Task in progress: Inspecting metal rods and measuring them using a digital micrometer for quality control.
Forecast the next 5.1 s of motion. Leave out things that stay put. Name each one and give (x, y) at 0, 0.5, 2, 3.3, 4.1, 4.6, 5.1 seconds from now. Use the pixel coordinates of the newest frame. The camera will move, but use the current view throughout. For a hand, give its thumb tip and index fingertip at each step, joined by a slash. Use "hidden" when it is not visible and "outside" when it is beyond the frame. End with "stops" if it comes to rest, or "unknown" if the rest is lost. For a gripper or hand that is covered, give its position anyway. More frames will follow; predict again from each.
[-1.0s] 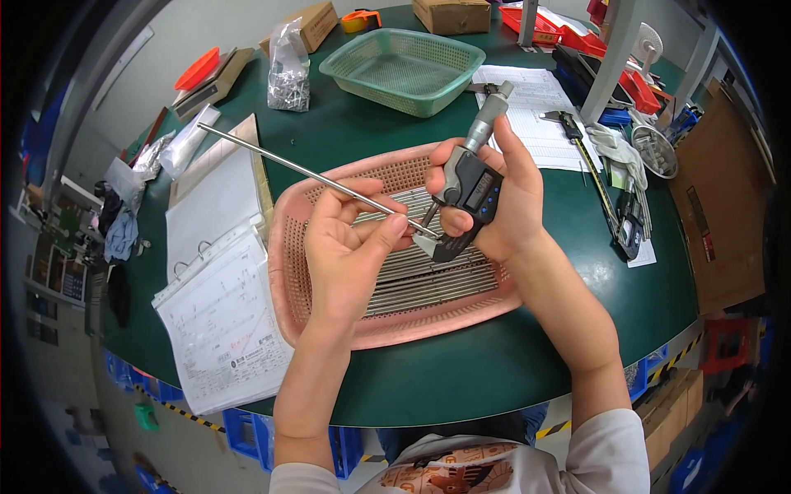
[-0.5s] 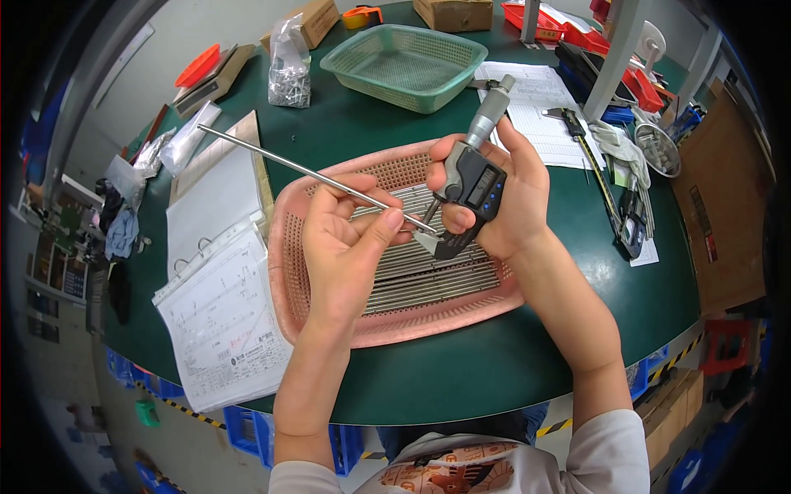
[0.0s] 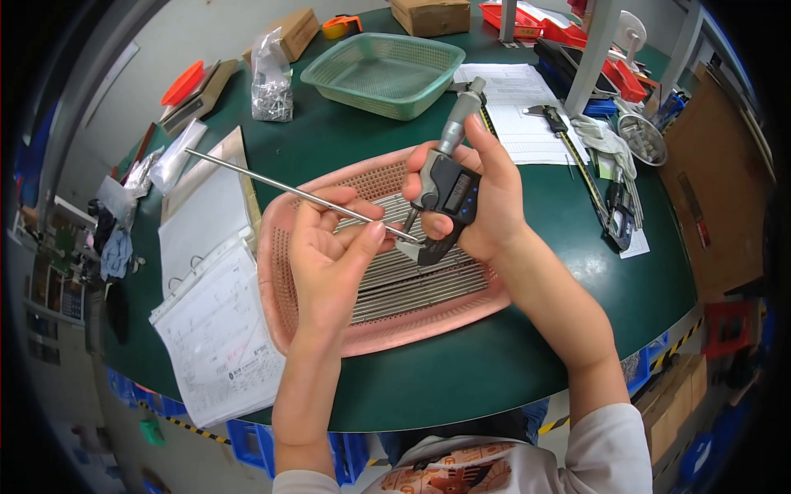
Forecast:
thin metal rod: (304, 195) (298, 194) (297, 195) (329, 206) (338, 210) (351, 211) (356, 216)
left hand: (381, 224)/(351, 190) (374, 222)/(345, 188) (357, 214)/(343, 188) (314, 202)/(320, 191) (318, 202)/(325, 190) (338, 203)/(348, 194) (335, 205)/(347, 199)

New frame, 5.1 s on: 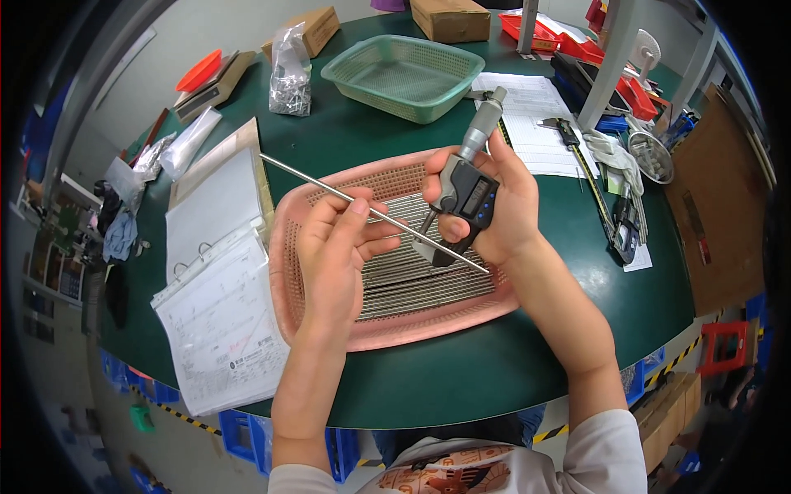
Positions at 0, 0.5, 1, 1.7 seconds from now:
thin metal rod: (374, 212) (385, 211) (411, 222) (367, 217)
digital micrometer: (468, 188) (473, 186) (477, 183) (402, 170)
left hand: (355, 200)/(366, 195) (378, 205)/(388, 198) (370, 203)/(372, 186) (342, 195)/(365, 184)
right hand: (499, 126)/(436, 165) (506, 124)/(446, 160) (502, 132)/(453, 162) (433, 117)/(385, 168)

